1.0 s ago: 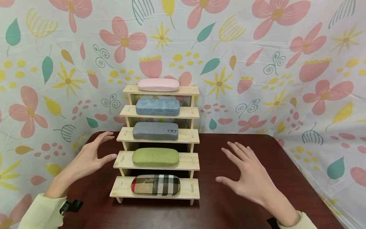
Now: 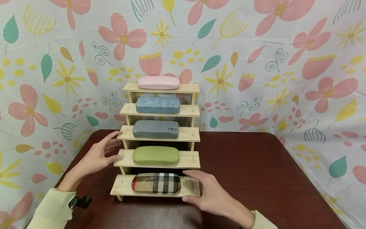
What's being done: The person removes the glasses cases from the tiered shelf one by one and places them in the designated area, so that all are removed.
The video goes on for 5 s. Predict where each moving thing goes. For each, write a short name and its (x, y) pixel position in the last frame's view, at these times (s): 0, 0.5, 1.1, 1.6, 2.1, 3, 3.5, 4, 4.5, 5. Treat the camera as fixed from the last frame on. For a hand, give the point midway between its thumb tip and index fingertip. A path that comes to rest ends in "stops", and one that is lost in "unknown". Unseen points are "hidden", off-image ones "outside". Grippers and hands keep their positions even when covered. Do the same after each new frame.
right hand: (189, 185) (183, 184) (178, 183) (177, 183) (175, 183) (175, 184) (173, 184) (174, 184) stops

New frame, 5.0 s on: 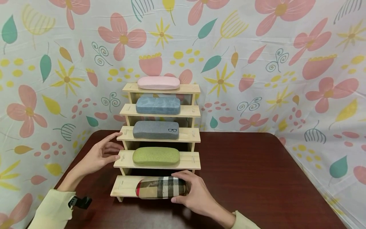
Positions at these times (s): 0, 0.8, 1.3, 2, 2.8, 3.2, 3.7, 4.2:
plaid glasses case: (161, 188) (185, 181) (212, 164) (232, 151) (231, 153) (228, 154) stops
right hand: (177, 187) (202, 180) (229, 164) (248, 151) (245, 153) (242, 153) stops

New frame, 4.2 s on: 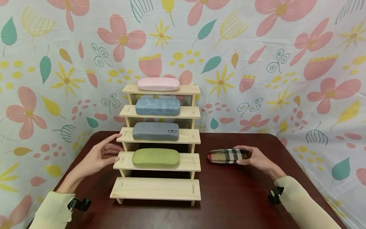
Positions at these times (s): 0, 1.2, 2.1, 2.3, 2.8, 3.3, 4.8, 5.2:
plaid glasses case: (228, 156) (227, 153) (226, 147) (226, 147) (224, 145) stops
right hand: (241, 155) (240, 152) (240, 147) (239, 146) (238, 144) (237, 143) (239, 144) (240, 144)

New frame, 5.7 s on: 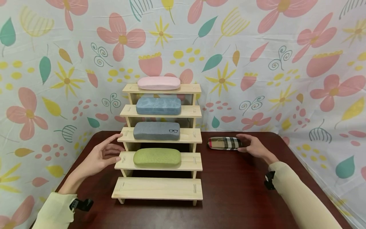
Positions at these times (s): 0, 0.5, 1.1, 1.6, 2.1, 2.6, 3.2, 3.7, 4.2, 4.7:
right hand: (243, 142) (240, 147) (230, 157) (219, 168) (205, 166) (189, 160) (178, 160) (173, 158) stops

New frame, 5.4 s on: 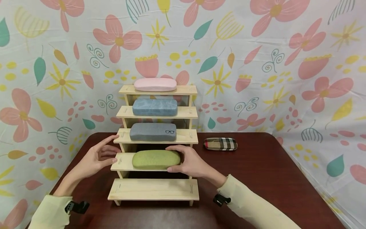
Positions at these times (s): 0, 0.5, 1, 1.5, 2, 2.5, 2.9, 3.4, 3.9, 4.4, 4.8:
green glasses case: (157, 159) (158, 160) (158, 160) (159, 161) (159, 161) (159, 161) (161, 163) (165, 162) (171, 161) (179, 161) (189, 158)
right hand: (172, 160) (172, 160) (172, 160) (172, 160) (172, 160) (172, 161) (173, 162) (178, 161) (184, 160) (191, 160) (202, 158)

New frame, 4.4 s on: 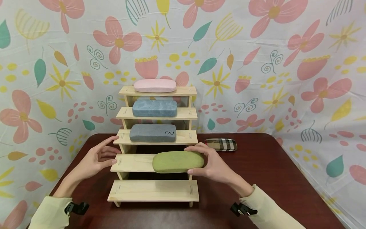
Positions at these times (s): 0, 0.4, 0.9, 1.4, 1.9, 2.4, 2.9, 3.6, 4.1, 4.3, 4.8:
green glasses case: (178, 162) (189, 159) (205, 155) (221, 149) (235, 149) (235, 152) (230, 158) (226, 160) stops
right hand: (191, 161) (202, 159) (218, 155) (235, 150) (249, 149) (248, 152) (241, 157) (237, 158) stops

